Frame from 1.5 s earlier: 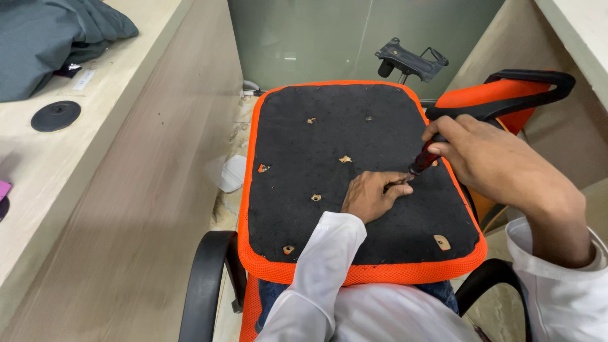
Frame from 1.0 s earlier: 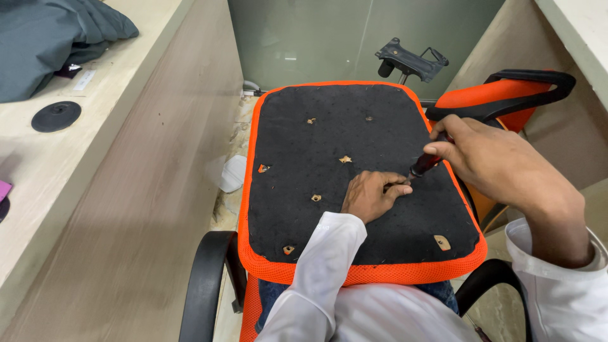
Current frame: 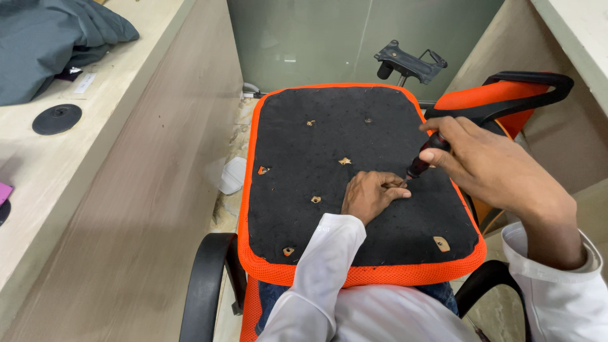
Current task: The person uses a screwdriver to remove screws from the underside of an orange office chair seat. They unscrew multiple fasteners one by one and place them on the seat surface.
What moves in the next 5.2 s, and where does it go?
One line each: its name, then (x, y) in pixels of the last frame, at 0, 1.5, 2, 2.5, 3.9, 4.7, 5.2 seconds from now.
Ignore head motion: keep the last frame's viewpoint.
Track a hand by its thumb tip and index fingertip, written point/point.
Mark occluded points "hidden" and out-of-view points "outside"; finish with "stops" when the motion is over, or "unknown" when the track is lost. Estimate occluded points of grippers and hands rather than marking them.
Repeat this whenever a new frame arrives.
right hand: (426, 155)/(431, 131) (443, 157)/(427, 144) (431, 148)/(441, 136) (428, 146)/(445, 141) (434, 153)/(434, 138) (443, 158)/(423, 135) (436, 159)/(434, 137)

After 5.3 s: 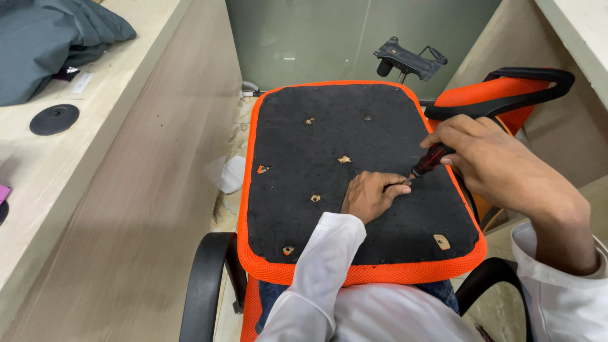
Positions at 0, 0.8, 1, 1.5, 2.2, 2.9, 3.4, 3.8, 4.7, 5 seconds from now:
right hand: (439, 165)/(423, 141) (432, 150)/(450, 133) (437, 152)/(429, 121) (432, 144)/(448, 131) (430, 145)/(435, 126) (442, 154)/(423, 136) (428, 153)/(440, 141) (435, 159)/(426, 136) (432, 145)/(435, 126) (430, 158)/(418, 132)

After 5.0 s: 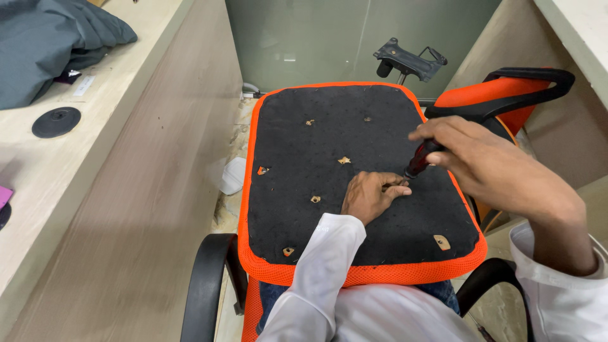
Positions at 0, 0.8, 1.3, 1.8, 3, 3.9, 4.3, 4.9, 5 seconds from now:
red and black screwdriver: (418, 162) (420, 161) (429, 171) (421, 163) (416, 159) (418, 162) (415, 157) stops
right hand: (428, 159)/(416, 133) (445, 148)/(429, 118) (438, 131)/(470, 144) (432, 154)/(423, 139) (428, 138)/(436, 121) (431, 140)/(442, 122) (412, 152)/(429, 113) (417, 142)/(432, 111) (418, 143)/(434, 112)

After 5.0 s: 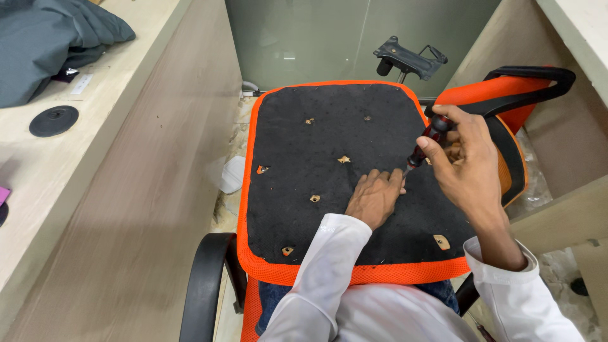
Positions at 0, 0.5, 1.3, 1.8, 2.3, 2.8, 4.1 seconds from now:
left hand: (404, 186)/(396, 184) (405, 192)/(396, 189) (401, 190)/(395, 185) (395, 190)/(393, 185) (394, 192)/(395, 184) (386, 194)/(405, 162) (350, 192)/(355, 158)
right hand: (420, 142)/(436, 110) (424, 142)/(445, 109) (415, 148)/(455, 119) (426, 142)/(468, 112) (432, 138)/(467, 101) (431, 141)/(467, 104) (446, 138)/(481, 115)

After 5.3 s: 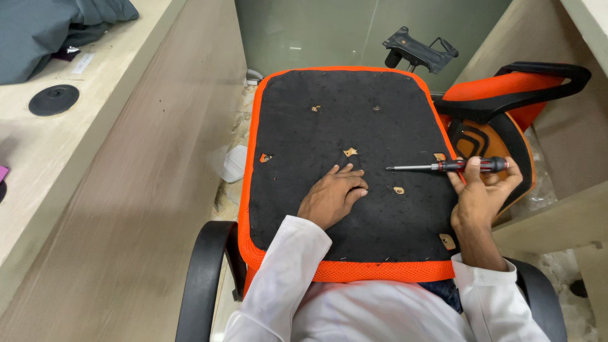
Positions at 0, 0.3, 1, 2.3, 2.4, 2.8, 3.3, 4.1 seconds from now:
red and black screwdriver: (447, 166) (435, 169) (407, 170) (416, 177) (417, 175) (425, 173) (432, 162) (441, 158)
orange chair seat with black underside: (354, 165) (354, 165) (354, 165) (358, 170) (358, 170) (361, 170) (364, 174) (364, 175)
left hand: (366, 191)/(365, 189) (365, 191)/(364, 189) (349, 179)/(337, 184) (349, 163)/(341, 169) (350, 164)/(342, 170) (363, 183)/(352, 177) (366, 199)/(359, 190) (372, 214)/(361, 217)
right hand: (472, 162)/(502, 156) (451, 160)/(469, 156) (422, 169)/(435, 165) (433, 180)/(441, 186) (433, 174)/(444, 189) (445, 169)/(449, 173) (448, 161)/(453, 160) (451, 175)/(458, 162)

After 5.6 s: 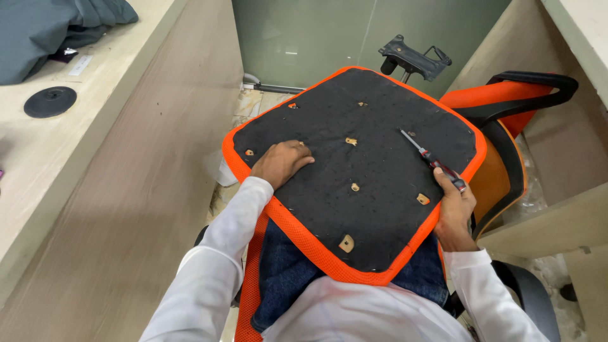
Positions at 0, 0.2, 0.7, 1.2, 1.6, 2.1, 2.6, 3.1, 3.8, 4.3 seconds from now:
red and black screwdriver: (430, 160) (424, 162) (423, 163) (437, 146) (442, 157) (434, 164) (439, 160) (431, 179) (427, 168) (434, 166)
left hand: (314, 160)/(309, 155) (311, 153)/(306, 151) (367, 192)/(379, 187) (375, 207)/(400, 208) (372, 206)/(384, 200) (355, 188)/(362, 176) (345, 177)/(349, 163) (330, 171)/(334, 159) (378, 217)/(357, 174) (366, 231)/(364, 190)
right hand: (439, 171)/(444, 170) (432, 175)/(437, 173) (431, 177)/(437, 174) (447, 157)/(452, 156) (450, 171)/(455, 168) (448, 179)/(454, 173) (449, 178)/(457, 172) (445, 207)/(462, 200) (435, 186)/(455, 175) (439, 184)/(463, 176)

